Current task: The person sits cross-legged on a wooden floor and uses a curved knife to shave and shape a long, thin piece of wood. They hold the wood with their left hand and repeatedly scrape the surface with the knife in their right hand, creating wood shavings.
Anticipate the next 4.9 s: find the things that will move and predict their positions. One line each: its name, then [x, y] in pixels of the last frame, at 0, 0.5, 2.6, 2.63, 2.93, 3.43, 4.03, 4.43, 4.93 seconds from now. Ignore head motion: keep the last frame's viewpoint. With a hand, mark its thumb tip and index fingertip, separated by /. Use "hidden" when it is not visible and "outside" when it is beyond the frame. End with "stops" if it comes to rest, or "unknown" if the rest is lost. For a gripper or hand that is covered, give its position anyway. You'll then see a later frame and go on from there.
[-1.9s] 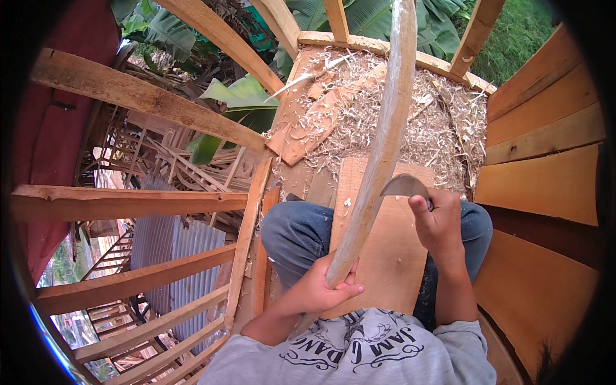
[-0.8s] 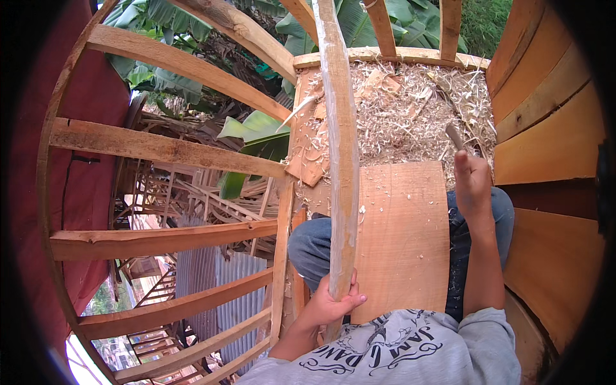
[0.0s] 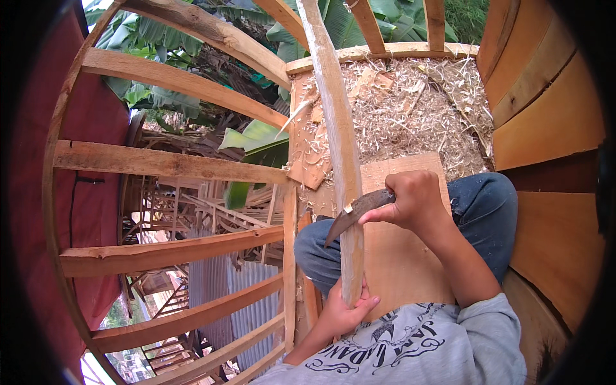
long thin wooden stick: [346, 171] [356, 165] [356, 156] [354, 156] [323, 159] [361, 158] [385, 149] [378, 164] [364, 173]
curved knife: [371, 201] [459, 82] [384, 181] [387, 162] [461, 108] [390, 187] [436, 147] [402, 241] [399, 234]
left hand: [376, 299]/[365, 285] [374, 305]/[365, 296] [386, 275]/[380, 268] [390, 283]/[384, 275] [361, 275]/[353, 269] [383, 283]/[376, 277] [370, 284]/[376, 285] [379, 289]/[383, 283] [388, 302]/[378, 295]
right hand: [358, 224]/[402, 198] [456, 86]/[459, 126] [383, 177]/[418, 174] [395, 148]/[421, 166] [458, 119]/[465, 156] [377, 211]/[418, 190] [438, 161]/[449, 191] [395, 262]/[421, 250] [384, 260]/[431, 225]

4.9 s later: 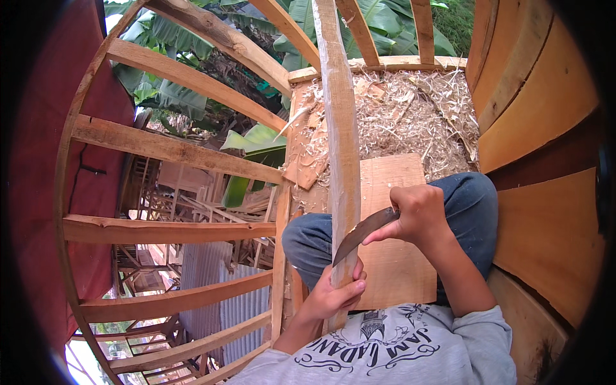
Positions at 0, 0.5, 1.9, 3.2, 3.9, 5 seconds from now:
long thin wooden stick: [345, 164] [338, 166] [327, 188] [340, 199] [337, 200] [332, 200]
curved knife: [375, 220] [368, 201] [424, 136] [350, 185] [346, 208] [389, 111]
left hand: [364, 283]/[355, 277] [362, 276]/[354, 271] [319, 268]/[305, 270] [329, 264]/[314, 267] stops
right hand: [361, 243]/[406, 214] [359, 199]/[402, 183] [424, 154]/[431, 163] [362, 197]/[374, 198] [359, 216]/[368, 211] [385, 132]/[407, 142]

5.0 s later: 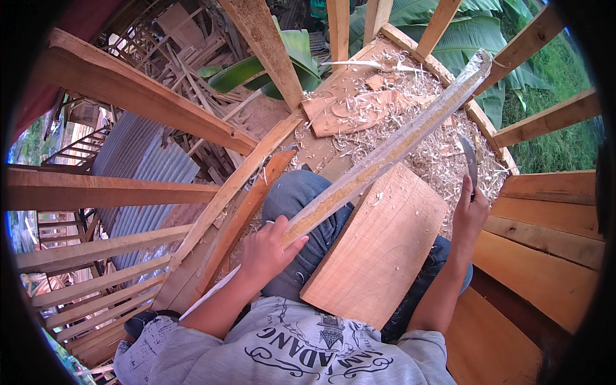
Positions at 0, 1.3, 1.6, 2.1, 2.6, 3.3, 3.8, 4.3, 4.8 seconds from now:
long thin wooden stick: [354, 182] [342, 177] [344, 170] [346, 164] [345, 154] [341, 155] [340, 142] [344, 150] [340, 146]
curved knife: [472, 166] [378, 179] [385, 164] [380, 162] [355, 183] [355, 185] [455, 160] [396, 148] [405, 154]
left hand: [306, 239]/[283, 230] [302, 238]/[281, 229] [303, 236]/[282, 229] [301, 236]/[280, 230] [297, 234]/[278, 227] [295, 234]/[276, 227] [296, 230]/[276, 224] [292, 232]/[273, 221] [289, 233]/[271, 222]
right hand: [455, 177]/[456, 197] [374, 199]/[393, 211] [378, 188]/[397, 202] [383, 179]/[400, 194] [357, 199]/[380, 205] [375, 183]/[391, 194] [452, 172]/[447, 189] [390, 168]/[401, 184] [412, 170]/[419, 187]

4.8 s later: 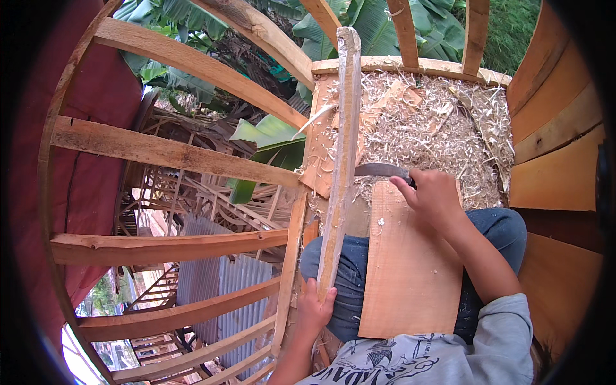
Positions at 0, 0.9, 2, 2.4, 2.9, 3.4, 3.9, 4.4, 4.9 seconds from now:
curved knife: [387, 170] [408, 163] [375, 201] [365, 225] [375, 201] [363, 228] [368, 198] [367, 196] [372, 209]
right hand: [399, 180]/[421, 186] [416, 172]/[434, 184] [387, 214]/[409, 216] [381, 226]/[404, 227] [383, 215]/[405, 217] [379, 223]/[400, 225] [378, 213]/[398, 218] [377, 210]/[397, 213] [386, 215]/[406, 217]

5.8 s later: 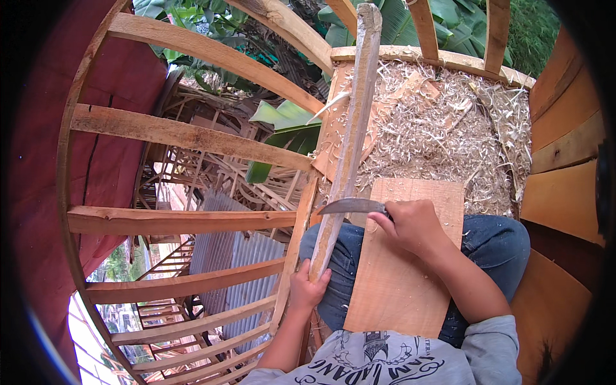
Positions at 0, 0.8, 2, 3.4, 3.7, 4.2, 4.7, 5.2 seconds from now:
long thin wooden stick: [343, 188] [363, 203] [372, 192] stops
curved knife: [362, 206] [436, 147] [440, 145] [443, 143] [448, 139] [448, 141] [439, 142] [441, 143]
left hand: [331, 270]/[319, 268] [338, 279]/[319, 276] outside unknown
right hand: [379, 207]/[400, 213] [438, 162]/[456, 170] [443, 167]/[456, 169] [445, 164]/[459, 167] [451, 158]/[464, 168] [446, 159]/[458, 165] [441, 163]/[455, 167] [442, 164]/[455, 169]

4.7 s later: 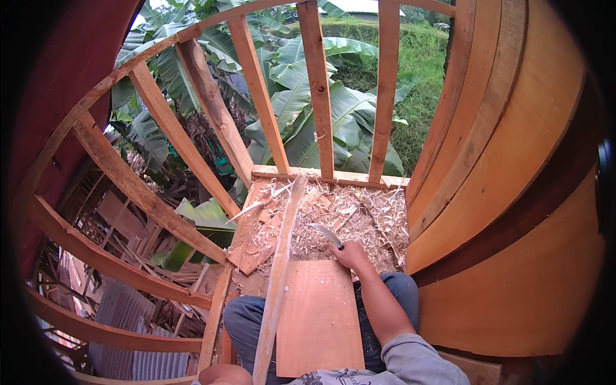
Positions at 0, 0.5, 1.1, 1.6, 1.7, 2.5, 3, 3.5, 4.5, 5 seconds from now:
long thin wooden stick: [277, 279] [277, 279] [277, 279] [277, 279] [277, 279] [277, 279] [277, 279] [273, 284] [278, 281] [259, 279]
curved knife: [330, 236] [332, 236] [334, 242] [345, 240] [343, 238] [338, 241] [334, 240] [329, 228] [293, 263] [279, 286]
left hand: outside [345, 381]/[348, 378] [313, 327]/[324, 321] [318, 288]/[333, 275] [317, 285]/[333, 271] [253, 300]/[269, 254] [253, 323]/[240, 307] [270, 362]/[255, 353] [250, 348]/[247, 353] [244, 346]/[248, 353]
right hand: [332, 250]/[345, 252] [333, 250]/[344, 254] [337, 253]/[349, 257] [342, 250]/[357, 253] [339, 249]/[354, 251] [337, 252]/[348, 257] [334, 252]/[348, 257] [330, 240]/[339, 248] [296, 269]/[317, 273] [283, 291]/[307, 287]

